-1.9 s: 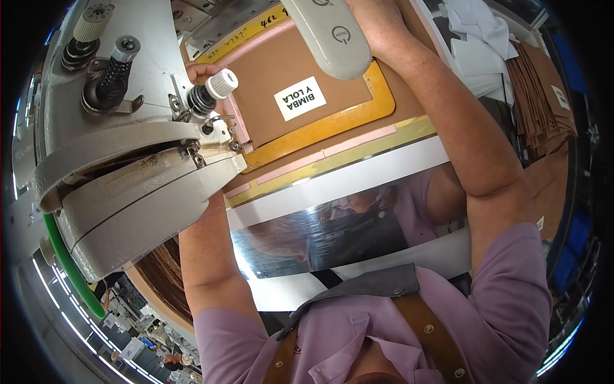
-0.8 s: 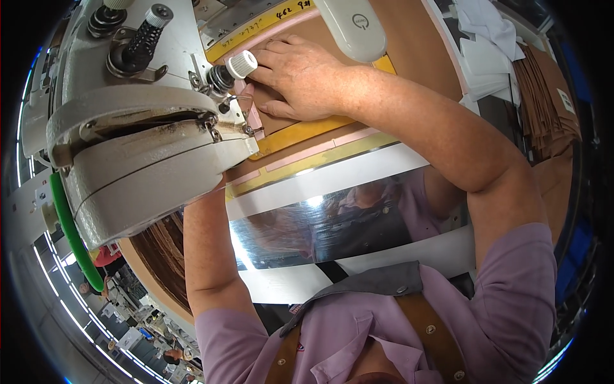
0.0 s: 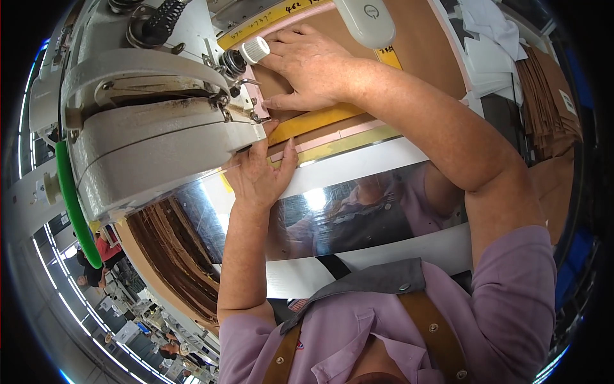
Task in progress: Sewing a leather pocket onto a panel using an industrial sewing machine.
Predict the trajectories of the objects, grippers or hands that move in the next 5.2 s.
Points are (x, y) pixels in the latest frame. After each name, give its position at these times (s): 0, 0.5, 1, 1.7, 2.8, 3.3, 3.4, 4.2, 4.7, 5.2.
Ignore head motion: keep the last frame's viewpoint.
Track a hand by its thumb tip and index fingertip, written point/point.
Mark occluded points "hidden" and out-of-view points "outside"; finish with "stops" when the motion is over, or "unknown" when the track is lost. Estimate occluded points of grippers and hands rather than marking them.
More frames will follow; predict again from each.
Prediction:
brown panel with labeled pocket: (321, 72) (325, 72) (325, 72) (323, 66) (332, 87) (337, 107) (337, 112) (341, 135) (335, 138) (327, 138)
left hand: (286, 140)/(274, 121) (293, 143)/(277, 119) (315, 150)/(285, 115) (314, 139)/(282, 108) (308, 167)/(285, 136) (315, 194)/(295, 163) (316, 200)/(295, 168) (312, 186)/(302, 156) (317, 168)/(308, 128) (313, 168)/(299, 132)
right hand: (272, 98)/(256, 54) (277, 104)/(258, 55) (275, 103)/(257, 53) (273, 97)/(258, 50) (280, 97)/(260, 72) (289, 123)/(269, 92) (290, 130)/(272, 96) (311, 162)/(290, 123) (349, 159)/(344, 115) (353, 157)/(344, 110)

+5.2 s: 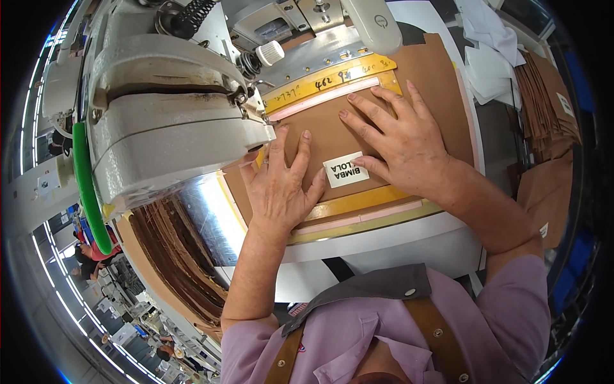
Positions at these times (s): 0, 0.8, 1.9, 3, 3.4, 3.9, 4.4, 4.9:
brown panel with labeled pocket: (333, 142) (307, 146) (270, 166) (269, 167) (275, 165) (270, 152) (265, 132) (255, 115)
left hand: (318, 172)/(305, 136) (286, 175)/(262, 143) (263, 172)/(237, 154) (302, 176)/(289, 136) (300, 176)/(289, 137) (297, 184)/(297, 157) (289, 165)/(285, 134) (295, 162)/(287, 137)
right hand: (357, 161)/(350, 115) (338, 166)/(332, 118) (309, 170)/(295, 131) (331, 207)/(322, 201) (330, 206)/(319, 199) (326, 192)/(316, 186) (323, 175)/(307, 160) (314, 147)/(302, 128)

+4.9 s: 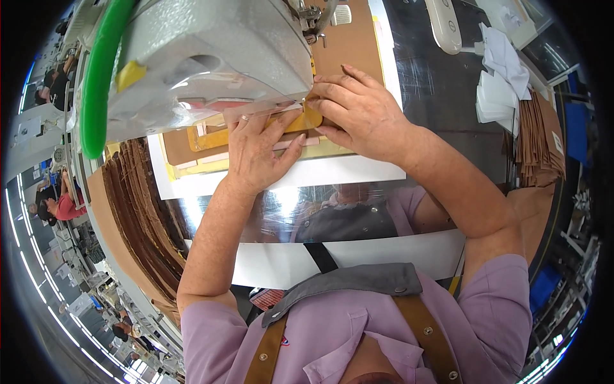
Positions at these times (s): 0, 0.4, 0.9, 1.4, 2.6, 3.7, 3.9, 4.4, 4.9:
brown panel with labeled pocket: (271, 82) (268, 67) (233, 74) (247, 86) (348, 57) (345, 168) (354, 162) (353, 162) (400, 191)
left hand: (298, 138)/(296, 112) (287, 140)/(281, 111) (266, 220)/(242, 198) (265, 203)/(240, 183) (277, 100)/(265, 77) (285, 220)/(245, 196) (283, 208)/(249, 186) (275, 217)/(262, 223) (300, 233)/(293, 238)
right hand: (322, 127)/(317, 105) (319, 106)/(319, 82) (325, 104)/(320, 71) (385, 115)/(386, 84) (447, 91)/(452, 72) (451, 178)/(472, 164) (447, 178)/(463, 171) (445, 181)/(458, 175) (499, 185)/(499, 181)

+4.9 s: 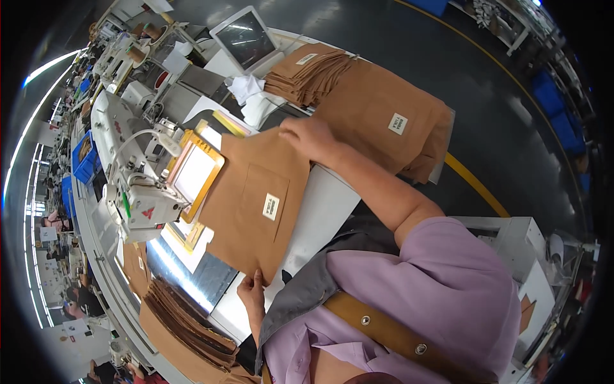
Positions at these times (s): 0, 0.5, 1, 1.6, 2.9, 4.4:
brown panel with labeled pocket: (257, 200) (375, 116) (377, 122) (356, 124) stops
left hand: (256, 269)/(261, 277) (352, 199)/(350, 200) (278, 237)/(279, 234) (265, 290)/(266, 287) (206, 213)/(208, 210) (209, 213)/(213, 214)
right hand: (282, 136)/(286, 133) (430, 74)/(429, 70) (323, 117)/(323, 112) (254, 115)/(260, 107) (235, 209)/(225, 185) (237, 216)/(222, 200)

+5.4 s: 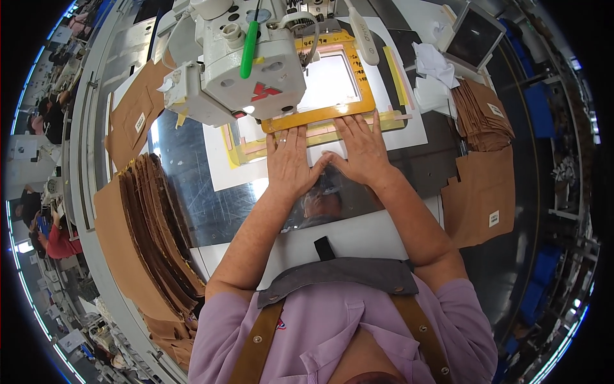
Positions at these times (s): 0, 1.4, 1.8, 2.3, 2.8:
plain brown panel: (123, 250) (123, 250) (131, 252) (124, 234) (155, 227)
left hand: (331, 156)/(300, 122) (289, 161)/(251, 142) (151, 280)/(146, 280) (137, 270)/(138, 271) (222, 210)/(220, 205)
right hand: (325, 154)/(339, 116) (351, 113)/(376, 101) (349, 112)/(376, 94) (367, 130)/(380, 109) (296, 215)/(287, 213)

